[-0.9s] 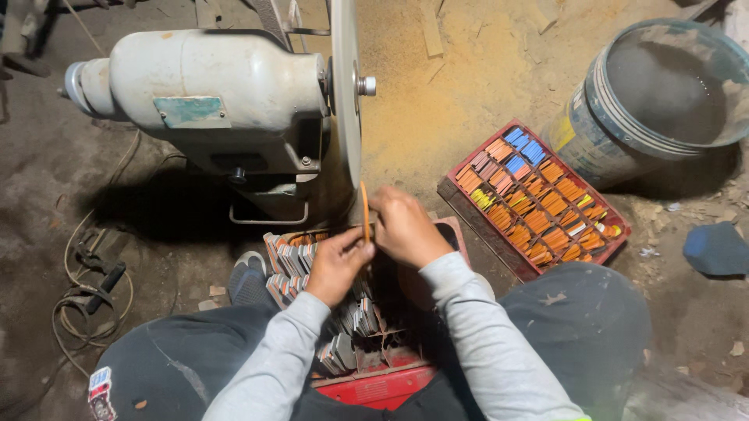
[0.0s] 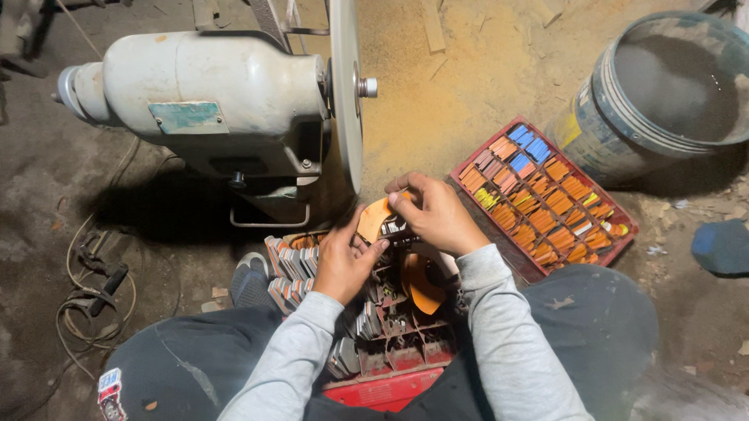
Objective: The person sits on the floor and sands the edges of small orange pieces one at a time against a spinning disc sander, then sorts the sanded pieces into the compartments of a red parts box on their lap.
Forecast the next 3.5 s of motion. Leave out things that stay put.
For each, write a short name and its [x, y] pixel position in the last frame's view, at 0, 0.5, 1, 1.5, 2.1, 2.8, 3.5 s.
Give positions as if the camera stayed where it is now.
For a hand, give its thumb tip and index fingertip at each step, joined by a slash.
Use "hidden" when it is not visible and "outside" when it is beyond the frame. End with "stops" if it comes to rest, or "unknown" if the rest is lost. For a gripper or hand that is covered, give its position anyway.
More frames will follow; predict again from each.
curved orange flat piece: [373, 218] [362, 175] [363, 183] [371, 207] [362, 173] [364, 221] [438, 247]
left hand: [386, 245]/[363, 208] [372, 205]/[370, 201] [370, 214]/[370, 211] [384, 238]/[375, 217] [370, 201]/[372, 199] [373, 253]/[348, 229] [393, 266]/[391, 255]
right hand: [393, 202]/[391, 192] [387, 187]/[366, 160] [384, 192]/[364, 170] [397, 209]/[382, 204] [384, 182]/[365, 169] [396, 233]/[376, 226] [449, 246]/[452, 235]

